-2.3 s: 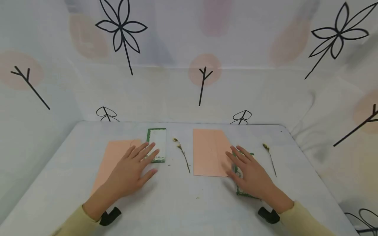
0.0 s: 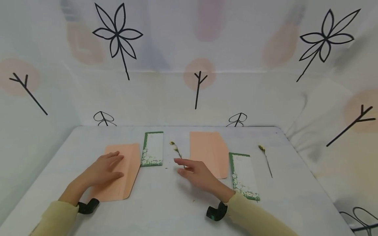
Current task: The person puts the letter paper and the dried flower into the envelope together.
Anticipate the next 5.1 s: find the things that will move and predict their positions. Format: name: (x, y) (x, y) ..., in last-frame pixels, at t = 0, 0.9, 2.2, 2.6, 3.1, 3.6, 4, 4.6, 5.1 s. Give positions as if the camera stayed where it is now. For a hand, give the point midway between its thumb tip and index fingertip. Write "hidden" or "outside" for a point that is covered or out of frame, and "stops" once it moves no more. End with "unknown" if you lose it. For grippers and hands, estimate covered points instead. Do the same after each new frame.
right hand: (181, 166) (151, 162) (131, 179) (131, 182) (130, 182) (130, 182) (128, 184) stops

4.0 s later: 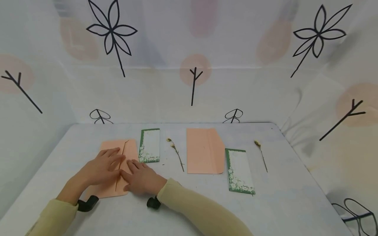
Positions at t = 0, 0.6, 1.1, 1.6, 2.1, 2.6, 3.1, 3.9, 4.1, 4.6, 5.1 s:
right hand: (125, 181) (124, 181) (124, 181) (125, 182) (127, 178) (134, 169) (153, 144) (156, 145) stops

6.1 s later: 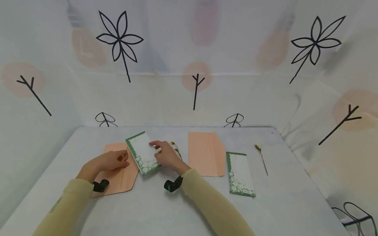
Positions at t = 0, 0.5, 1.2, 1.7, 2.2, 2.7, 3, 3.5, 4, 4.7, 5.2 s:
green-bordered letter paper: (144, 153) (142, 154) (137, 155) (134, 160) (133, 160) (132, 161) (132, 162) (132, 161) (131, 162) (129, 164) (128, 168)
right hand: (157, 150) (151, 155) (148, 157) (143, 161) (142, 161) (141, 162) (140, 163) (142, 159) (140, 161) (136, 163) (136, 164)

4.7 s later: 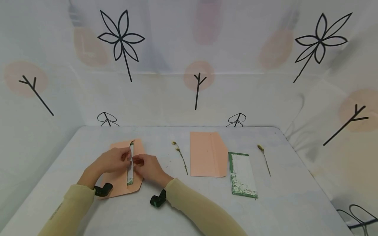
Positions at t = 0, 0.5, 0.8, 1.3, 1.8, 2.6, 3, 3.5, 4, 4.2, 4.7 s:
right hand: (137, 163) (137, 164) (137, 165) (139, 163) (143, 162) (176, 151) (185, 154) (182, 156) (182, 157) (182, 156) (183, 154)

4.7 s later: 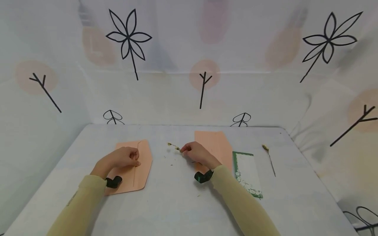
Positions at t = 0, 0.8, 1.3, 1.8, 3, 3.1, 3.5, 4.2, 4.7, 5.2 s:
dried flower sprig with two buds: (184, 153) (185, 149) (181, 152) (172, 153) (142, 157) (141, 158) (139, 159) (140, 159) (137, 158) (136, 160)
left hand: (143, 162) (142, 163) (143, 162) (142, 162) (143, 163) (142, 163) (143, 162) (139, 160) (137, 157) (137, 156)
right hand: (187, 153) (188, 148) (183, 150) (176, 152) (146, 156) (145, 157) (144, 157) (145, 158) (143, 158) (140, 161)

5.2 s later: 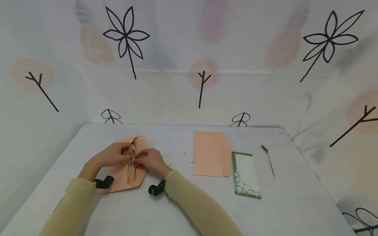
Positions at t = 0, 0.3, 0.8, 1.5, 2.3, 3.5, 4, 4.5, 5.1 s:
left hand: (135, 156) (135, 156) (135, 156) (135, 156) (136, 156) (141, 161) stops
right hand: (138, 161) (137, 162) (138, 161) (136, 160) (137, 159) (149, 156) (164, 152) (189, 149) (216, 142)

